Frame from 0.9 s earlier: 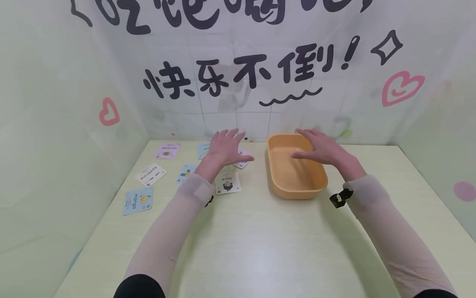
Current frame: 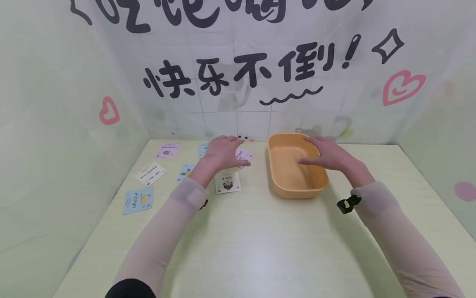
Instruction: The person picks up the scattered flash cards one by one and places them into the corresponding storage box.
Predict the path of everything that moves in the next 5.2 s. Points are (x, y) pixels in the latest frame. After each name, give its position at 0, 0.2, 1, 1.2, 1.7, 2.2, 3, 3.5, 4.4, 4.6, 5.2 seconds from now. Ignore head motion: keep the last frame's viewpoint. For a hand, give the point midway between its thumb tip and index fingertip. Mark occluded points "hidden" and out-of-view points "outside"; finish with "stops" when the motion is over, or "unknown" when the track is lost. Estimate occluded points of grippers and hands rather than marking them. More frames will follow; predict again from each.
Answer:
left hand: (240, 152) (238, 153) (234, 162) (233, 163) (231, 165) (229, 169) (226, 177) (222, 180) (218, 176) (215, 173) (214, 170)
right hand: (294, 149) (295, 151) (300, 158) (301, 160) (303, 166) (304, 171) (306, 176) stops

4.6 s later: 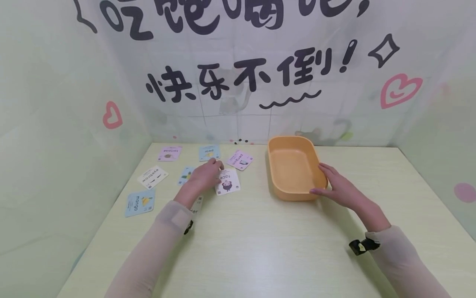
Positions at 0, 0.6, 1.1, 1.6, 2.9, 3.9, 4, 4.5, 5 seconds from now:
white face flash card: (228, 182) (230, 182) (232, 180) (234, 177) (246, 162) (272, 163) (275, 164) (279, 163) (283, 164)
left hand: (216, 175) (215, 173) (216, 171) (217, 167) (228, 154) (254, 155) (256, 155) (261, 155) (266, 156)

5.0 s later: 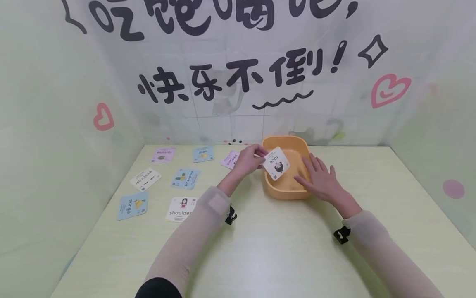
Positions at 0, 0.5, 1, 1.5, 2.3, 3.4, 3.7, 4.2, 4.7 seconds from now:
white face flash card: (276, 164) (277, 168) (274, 178) (284, 182) stops
left hand: (260, 156) (266, 159) (266, 162) (267, 165) (253, 165) (236, 171) (229, 173) (214, 176) (199, 182)

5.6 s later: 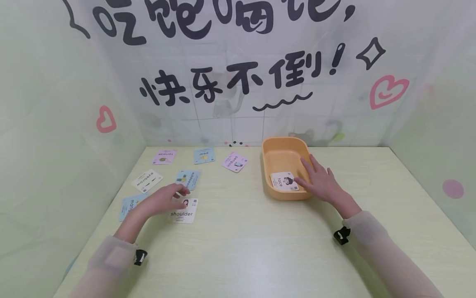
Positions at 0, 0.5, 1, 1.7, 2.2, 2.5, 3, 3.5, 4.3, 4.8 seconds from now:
white shoulder flash card: (184, 211) (184, 211) (185, 208) (199, 191) (214, 173) (229, 169) (251, 165) (269, 165) (281, 172) (283, 178)
left hand: (182, 200) (176, 210) (178, 208) (192, 190) (206, 170) (220, 165) (241, 160) (259, 160) (272, 166) (277, 170)

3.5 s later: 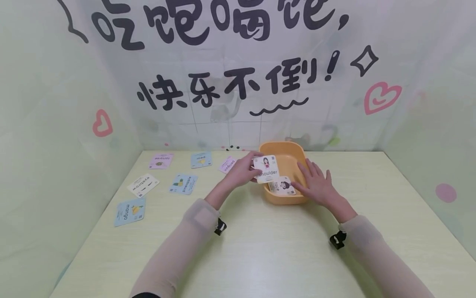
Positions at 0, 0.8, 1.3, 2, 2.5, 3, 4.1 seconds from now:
white shoulder flash card: (266, 169) (278, 176) (280, 182) (285, 186) stops
left hand: (256, 163) (269, 170) (274, 174) (273, 174) (272, 173) (267, 171) (242, 172)

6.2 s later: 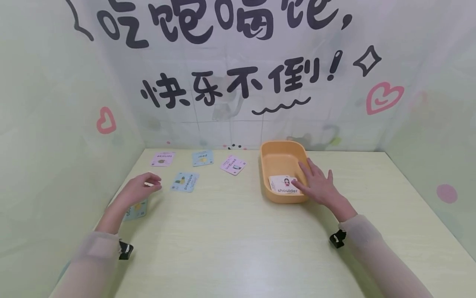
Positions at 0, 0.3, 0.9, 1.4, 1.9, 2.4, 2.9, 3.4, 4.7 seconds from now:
blue mango flash card: (136, 211) (136, 211) (136, 211) (136, 211) (139, 210) (152, 205) (171, 194) (188, 187) (220, 175)
left hand: (156, 183) (147, 188) (130, 202) (128, 204) (133, 201) (142, 195) (160, 186) (178, 178) (209, 167)

